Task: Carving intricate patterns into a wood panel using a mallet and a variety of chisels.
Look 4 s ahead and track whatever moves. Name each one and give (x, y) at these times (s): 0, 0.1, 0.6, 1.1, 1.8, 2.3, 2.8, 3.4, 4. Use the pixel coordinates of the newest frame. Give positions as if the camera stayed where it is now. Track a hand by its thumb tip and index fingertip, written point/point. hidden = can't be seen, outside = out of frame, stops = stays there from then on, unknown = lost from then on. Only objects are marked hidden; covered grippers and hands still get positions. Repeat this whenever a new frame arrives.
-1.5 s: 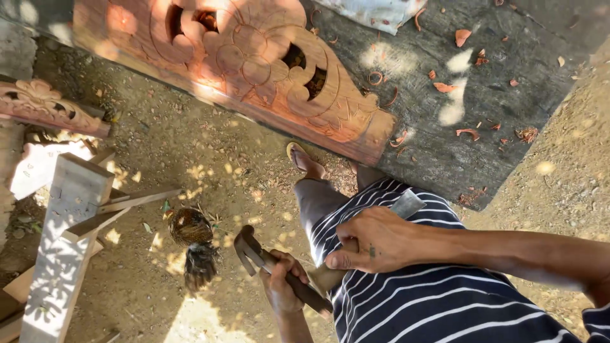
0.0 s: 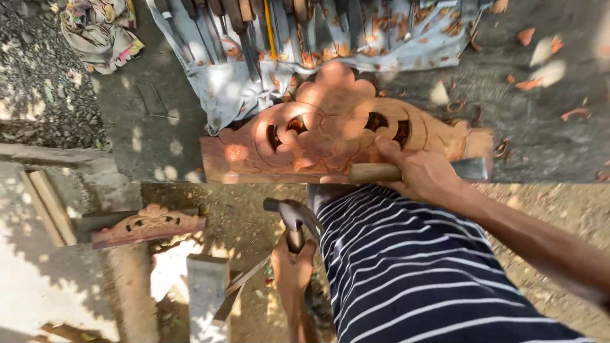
claw hammer: (295, 238) (284, 236) (178, 165) (131, 148) (125, 153) stops
wide chisel with thick wooden handle: (415, 171) (401, 204) (305, 190) (354, 190) (388, 214) (417, 74) outside outside outside
left hand: (311, 245)/(305, 245) (302, 241)/(295, 239) (220, 181)/(214, 177) (168, 162)/(154, 153) (300, 190)/(300, 173) (293, 218)/(289, 212) (280, 224)/(279, 220) (261, 38)/(270, 27) outside
right hand: (382, 194)/(377, 154) (379, 207)/(371, 171) (293, 196)/(282, 166) (328, 188)/(351, 155) (358, 208)/(376, 189) (400, 65)/(432, 28) outside outside outside

